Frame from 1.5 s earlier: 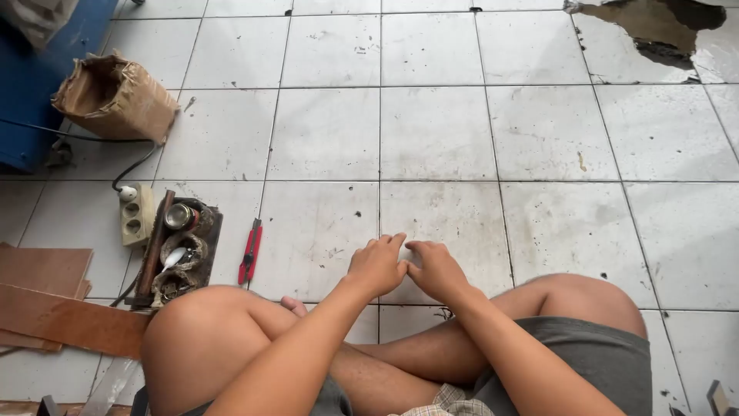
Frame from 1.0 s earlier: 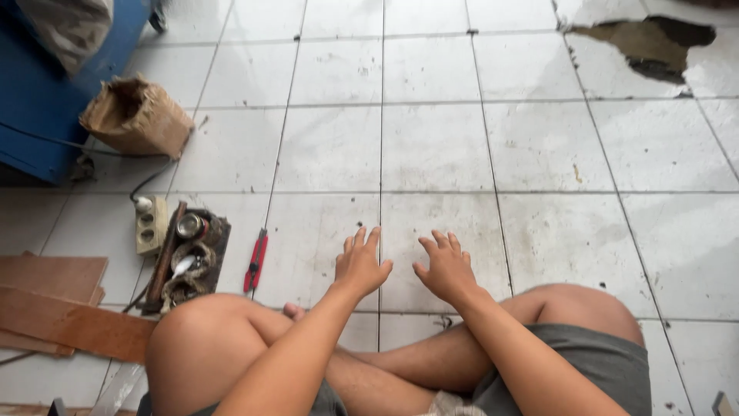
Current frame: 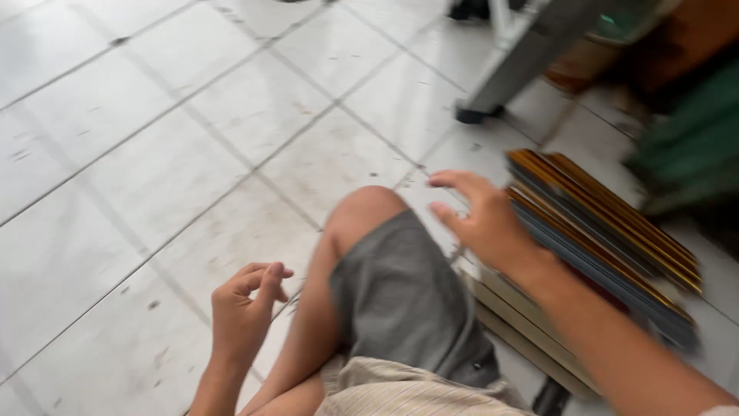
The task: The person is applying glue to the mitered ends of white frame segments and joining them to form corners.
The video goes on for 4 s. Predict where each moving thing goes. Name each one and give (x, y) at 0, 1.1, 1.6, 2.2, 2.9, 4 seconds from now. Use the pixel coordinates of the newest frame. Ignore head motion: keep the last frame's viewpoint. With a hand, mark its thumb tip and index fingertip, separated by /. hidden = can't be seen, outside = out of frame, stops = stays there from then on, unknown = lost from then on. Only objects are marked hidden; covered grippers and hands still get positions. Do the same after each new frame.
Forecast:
bundle of cream frame segments: (525, 329) (525, 329) (527, 320) (527, 321) (524, 322) (476, 310)
left hand: (278, 268)/(288, 299) (550, 325)/(519, 337) (543, 325)/(498, 334) (535, 325)/(498, 335) (540, 346)/(504, 331) (468, 281)/(473, 270)
right hand: (439, 209)/(433, 182) (545, 367)/(567, 306) (545, 365)/(567, 299) (535, 358)/(567, 303) (546, 348)/(550, 319) (450, 312)/(436, 251)

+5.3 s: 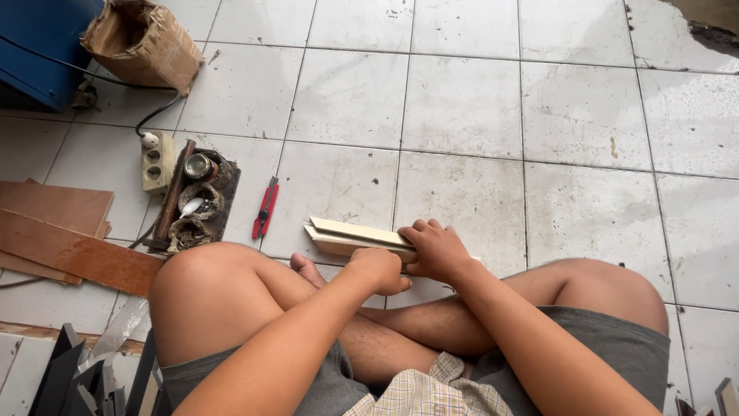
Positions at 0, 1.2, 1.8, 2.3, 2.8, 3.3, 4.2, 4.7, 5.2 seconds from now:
cream mitered frame segment: hidden (432, 167) (413, 172) (415, 216) (408, 214) (410, 211) (405, 209) (387, 200) (397, 180)
left hand: (407, 279)/(383, 287) (374, 233)/(359, 222) (402, 185)/(402, 189) (407, 223)/(407, 225) (404, 216)/(406, 213) (404, 214)/(408, 209) (403, 211)/(409, 205) (381, 192)/(391, 191) (376, 175)/(380, 165)
right hand: (413, 265)/(404, 235) (460, 231)/(466, 233) (407, 230)/(416, 241) (500, 187)/(494, 183) (493, 196)/(501, 190) (490, 194)/(506, 198) (487, 184)/(468, 191) (469, 190)/(459, 188) (474, 199)/(465, 191)

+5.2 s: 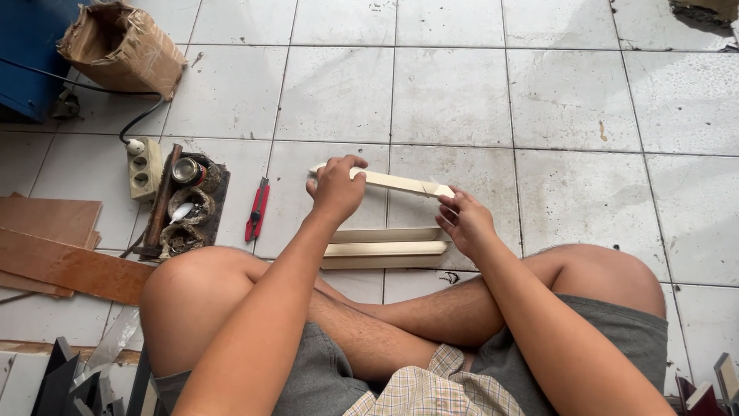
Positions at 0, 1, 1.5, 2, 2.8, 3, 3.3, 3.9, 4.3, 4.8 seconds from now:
cream mitered frame segment: (381, 180) (338, 187) stops
cream mitered frame segment: (376, 235) (371, 219) (370, 182) (369, 165) (378, 167) (421, 161) (421, 161) (409, 166) stops
left hand: (360, 176)/(364, 166) (338, 160)/(334, 159) (390, 195)/(379, 194) (384, 195)/(377, 183) (384, 181)/(380, 177) (377, 192)/(376, 179) (387, 208)/(388, 200) (272, 138)/(289, 166) (194, 120)/(226, 131) (107, 106)/(147, 107)
right hand: (460, 194)/(452, 188) (424, 215)/(418, 206) (405, 218)/(399, 210) (403, 237)/(404, 218) (398, 227)/(396, 224) (418, 201)/(421, 203) (413, 212)/(425, 206) (403, 203)/(401, 222) (268, 209)/(278, 205) (165, 238)/(151, 229)

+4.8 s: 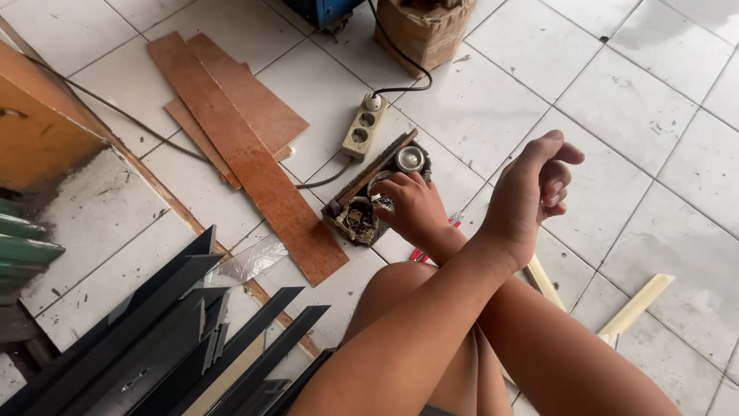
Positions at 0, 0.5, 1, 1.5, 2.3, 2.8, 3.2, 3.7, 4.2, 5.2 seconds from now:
cream mitered frame segment: (543, 280) (543, 280) (543, 280) (543, 280) (543, 280) (527, 274) (513, 272) (508, 279) (505, 280) (500, 282)
cream mitered frame segment: (633, 310) (633, 310) (633, 310) (633, 310) (633, 310) (618, 314) (609, 312) (614, 309) stops
small white glue bottle: (385, 193) (387, 200) (615, 345) (647, 387) (670, 405) stops
left hand: (558, 134)/(580, 156) (540, 133)/(564, 148) (600, 189)/(611, 209) (635, 345)/(624, 338) (627, 351)/(612, 349) (562, 350)/(584, 335) (554, 345)/(564, 331) (563, 346)/(568, 336) stops
right hand: (379, 212)/(374, 195) (394, 198)/(398, 189) (634, 342)/(640, 338) (657, 384)/(664, 379) (701, 398)/(713, 396) (603, 366)/(584, 374) (594, 357)/(577, 371) (600, 351)/(583, 361) stops

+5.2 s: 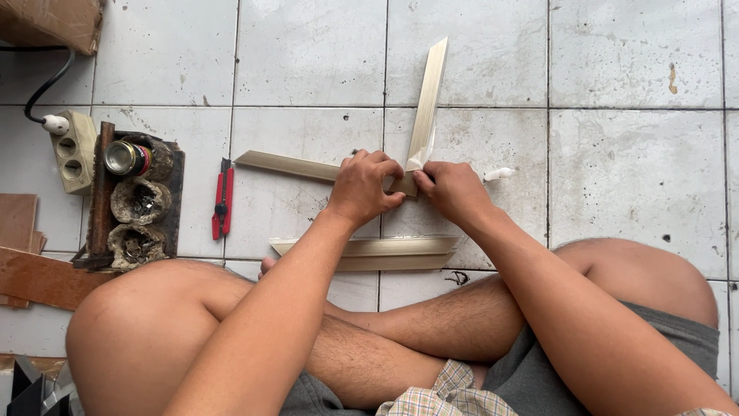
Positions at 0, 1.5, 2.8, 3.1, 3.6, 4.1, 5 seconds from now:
left hand: (401, 191)/(400, 177) (401, 197)/(419, 179) stops
right hand: (418, 174)/(422, 186) (413, 190)/(420, 202) (419, 193)/(422, 209) (430, 201)/(430, 211) (427, 194)/(425, 204) (425, 192)/(425, 204) (515, 193)/(533, 166)

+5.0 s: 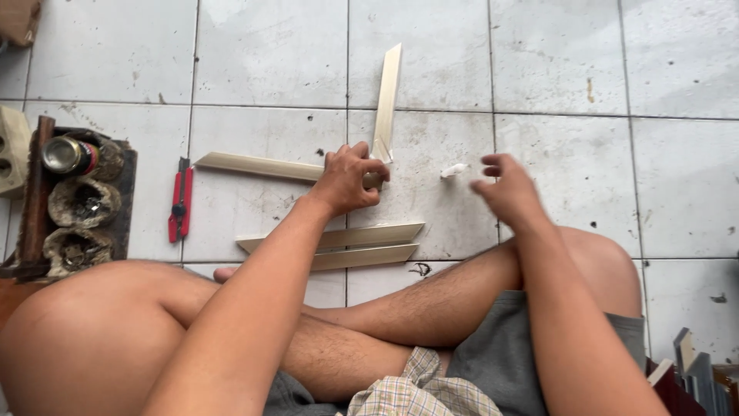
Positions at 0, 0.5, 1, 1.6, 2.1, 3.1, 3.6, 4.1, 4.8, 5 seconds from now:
cream mitered frame segment: (386, 112) (381, 109) (366, 103) stops
small white glue bottle: (454, 171) (439, 176) (406, 193) (393, 194) stops
right hand: (472, 188)/(485, 165) (430, 187)/(435, 176) (408, 207)/(410, 193) (396, 206)/(402, 197) stops

